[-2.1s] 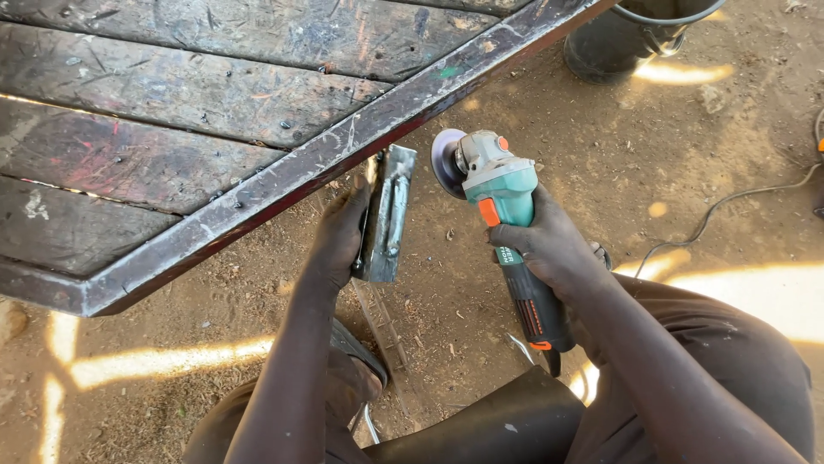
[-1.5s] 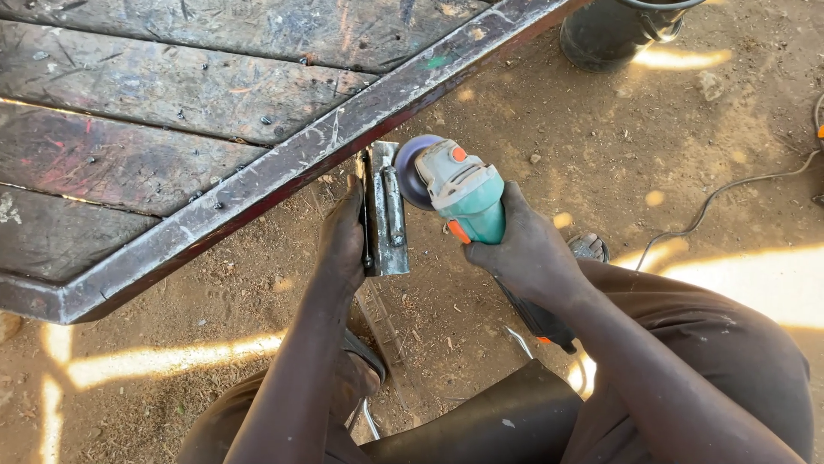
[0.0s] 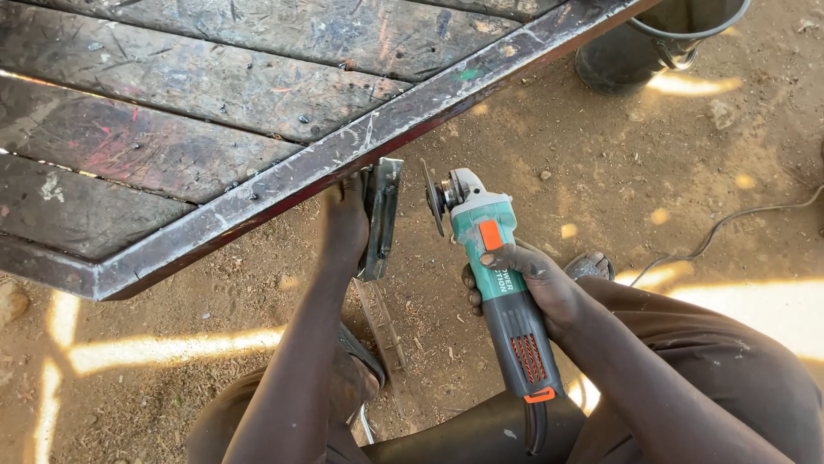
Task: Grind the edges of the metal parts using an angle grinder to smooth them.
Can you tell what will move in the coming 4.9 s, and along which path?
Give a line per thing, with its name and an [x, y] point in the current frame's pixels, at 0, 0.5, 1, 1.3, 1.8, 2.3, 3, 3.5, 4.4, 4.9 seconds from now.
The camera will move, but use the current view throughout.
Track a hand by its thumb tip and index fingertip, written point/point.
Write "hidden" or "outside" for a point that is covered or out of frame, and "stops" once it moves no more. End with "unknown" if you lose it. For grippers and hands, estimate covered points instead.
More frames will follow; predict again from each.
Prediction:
teal angle grinder: [496, 264] [491, 266] [487, 270] [491, 263] [496, 250] [515, 228] [517, 222] [515, 230] [491, 267] [464, 290]
welded steel angle bracket: [380, 219] [382, 229] [380, 232] [381, 231] [371, 272] [298, 325] outside outside hidden hidden
welded steel angle bracket: hidden hidden hidden hidden outside outside outside outside [371, 238] [365, 228]
left hand: [359, 174]/[371, 178] [366, 180]/[380, 202] [368, 178]/[377, 205] [371, 179]/[385, 208] [378, 244]/[378, 245] [271, 281]/[278, 245] outside outside [333, 209]/[366, 220] [335, 181]/[362, 188]
right hand: [473, 262]/[467, 257] [476, 261]/[462, 269] [465, 274]/[466, 255] [465, 269]/[474, 247] [468, 254]/[483, 242] [501, 227]/[495, 231] [501, 217]/[500, 219] [505, 232]/[509, 222] [473, 270]/[480, 264] [444, 307]/[451, 272]

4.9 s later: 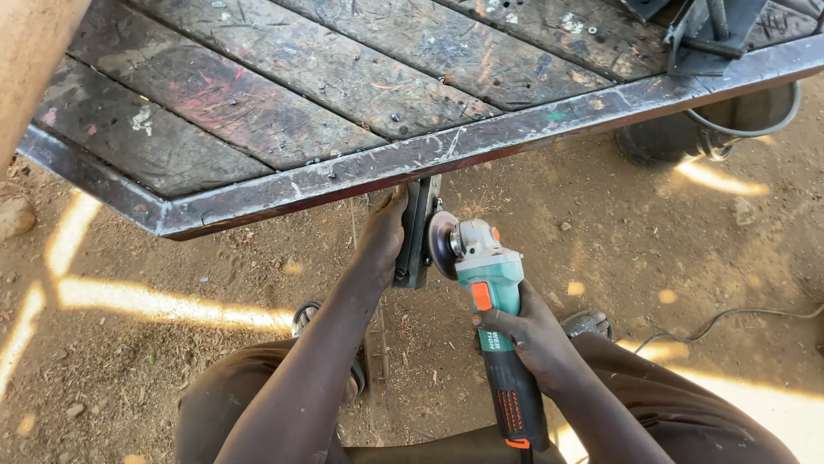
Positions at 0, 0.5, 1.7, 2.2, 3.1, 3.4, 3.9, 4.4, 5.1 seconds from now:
teal angle grinder: [496, 309] [495, 304] [557, 268] [544, 267] [539, 265] [537, 268] [542, 263] [551, 260] [556, 259]
welded steel angle bracket: [416, 232] [425, 233] [448, 259] [440, 270] [445, 278] [446, 281] [436, 277] [442, 264] [440, 237]
left hand: [404, 184]/[422, 196] [415, 188]/[437, 206] [447, 212]/[452, 245] [441, 224]/[438, 251] [458, 231]/[455, 255] [467, 241]/[461, 260] [442, 223]/[442, 248] [458, 212]/[455, 242] [439, 187]/[447, 223]
right hand: [476, 319]/[485, 291] [475, 313]/[485, 283] [530, 276]/[559, 249] [516, 282]/[548, 259] [520, 288]/[545, 247] [522, 293]/[544, 249] [523, 286]/[548, 242] [528, 281]/[558, 244] [530, 276]/[556, 241]

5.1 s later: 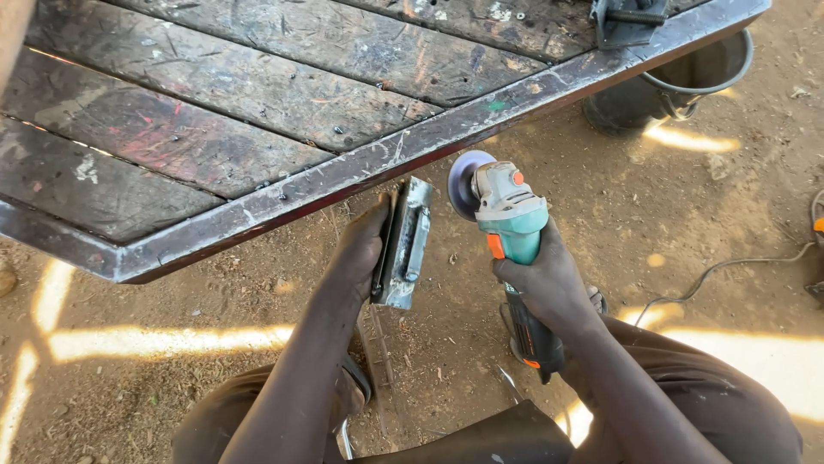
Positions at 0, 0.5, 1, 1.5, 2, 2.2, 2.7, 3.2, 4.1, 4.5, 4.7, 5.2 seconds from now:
teal angle grinder: [518, 247] [471, 279] [482, 268] [480, 275] [481, 269] [485, 281] [479, 302] [481, 303] [482, 301] [476, 293] [477, 291] [472, 297]
welded steel angle bracket: [402, 242] [381, 236] [388, 240] [383, 233] [373, 233] [370, 224] [366, 218] [363, 216] [357, 217] [351, 219] [350, 220] [357, 225]
left hand: [391, 194]/[405, 228] [355, 198]/[367, 210] [371, 209]/[387, 225] [358, 209]/[374, 224] [343, 202]/[356, 206] [342, 197]/[354, 200] [331, 198]/[340, 199] [333, 201]/[340, 202] [333, 204]/[337, 204] [332, 205]/[335, 204] [327, 205]/[329, 203] [335, 202]/[334, 200]
right hand: [494, 268]/[517, 229] [459, 311]/[475, 250] [468, 297]/[484, 245] [470, 304]/[480, 247] [472, 299]/[490, 244] [464, 302]/[475, 259] [454, 328]/[454, 293] [455, 328]/[456, 294] [456, 316]/[459, 284] [458, 318]/[468, 276] [460, 313]/[473, 270] [457, 320]/[458, 272]

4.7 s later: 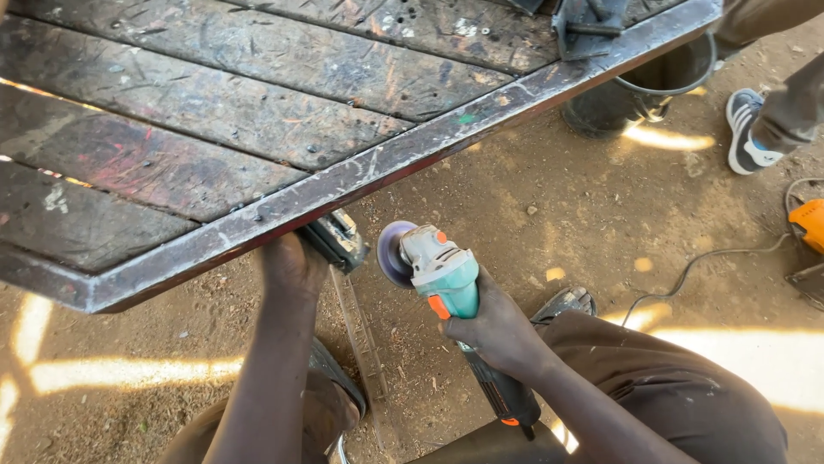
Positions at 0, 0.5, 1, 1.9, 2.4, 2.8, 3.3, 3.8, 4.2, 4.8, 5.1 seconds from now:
teal angle grinder: [457, 302] [452, 308] [453, 305] [447, 300] [475, 271] [493, 267] [482, 272] [471, 278] [473, 270] stops
welded steel angle bracket: [331, 235] [339, 239] [343, 241] [352, 229] [362, 258] [403, 276] [401, 278] [403, 283] [404, 279] [399, 275] [399, 274]
left hand: [307, 220]/[310, 218] [315, 217]/[315, 215] [315, 220]/[311, 217] [315, 220]/[311, 219] [367, 233]/[365, 236] [420, 289]/[409, 282] [421, 286]/[413, 281] [422, 296]/[409, 291] [421, 298]/[411, 293] [413, 288]/[407, 280] [416, 289]/[407, 282]
right hand: [440, 324]/[452, 280] [437, 332]/[438, 283] [433, 332]/[455, 284] [446, 328]/[463, 282] [458, 301]/[488, 258] [467, 291]/[505, 255] [465, 298]/[493, 259] [461, 309]/[483, 271] [462, 299]/[488, 262] stops

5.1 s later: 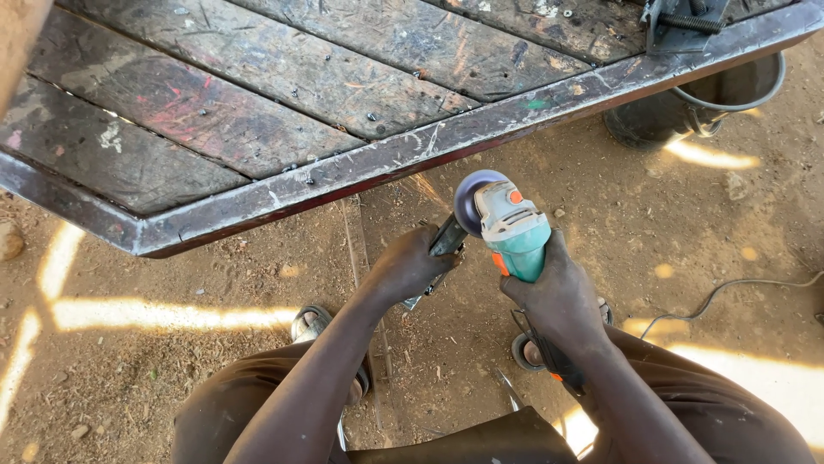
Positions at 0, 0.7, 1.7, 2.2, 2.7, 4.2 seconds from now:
left hand: [458, 265]/[446, 259] [456, 271]/[449, 259] [454, 255]/[442, 259] [435, 203]/[438, 249] [441, 216]/[431, 264] [467, 231]/[438, 265]

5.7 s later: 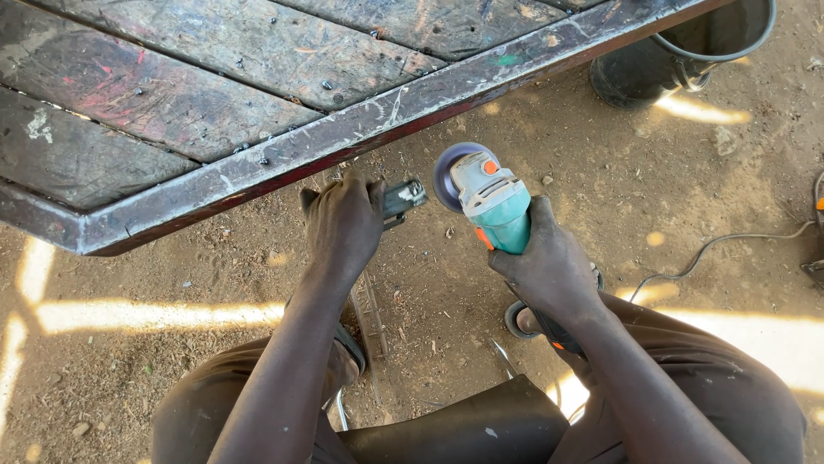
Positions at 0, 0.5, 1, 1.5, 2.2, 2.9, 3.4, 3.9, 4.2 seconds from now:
teal angle grinder: [506, 229] [499, 233] [495, 236] [502, 237] [497, 261] stops
welded steel angle bracket: [386, 202] [397, 225] [404, 232] [396, 227] [374, 195] [380, 205] [366, 188] [387, 200] [387, 199]
left hand: [378, 190]/[372, 195] [379, 189]/[382, 194] [380, 205]/[391, 182] [372, 198]/[380, 180] [342, 167]/[344, 173] [349, 171]/[345, 156] [328, 156]/[351, 159] [372, 150]/[387, 187] [372, 151]/[383, 191]
right hand: [492, 254]/[523, 215] [490, 259]/[518, 213] [488, 264]/[511, 214] [496, 267]/[517, 213] [473, 279]/[480, 250] [469, 277]/[477, 247] [473, 262]/[479, 250] [481, 252]/[463, 262] [484, 251]/[465, 263]

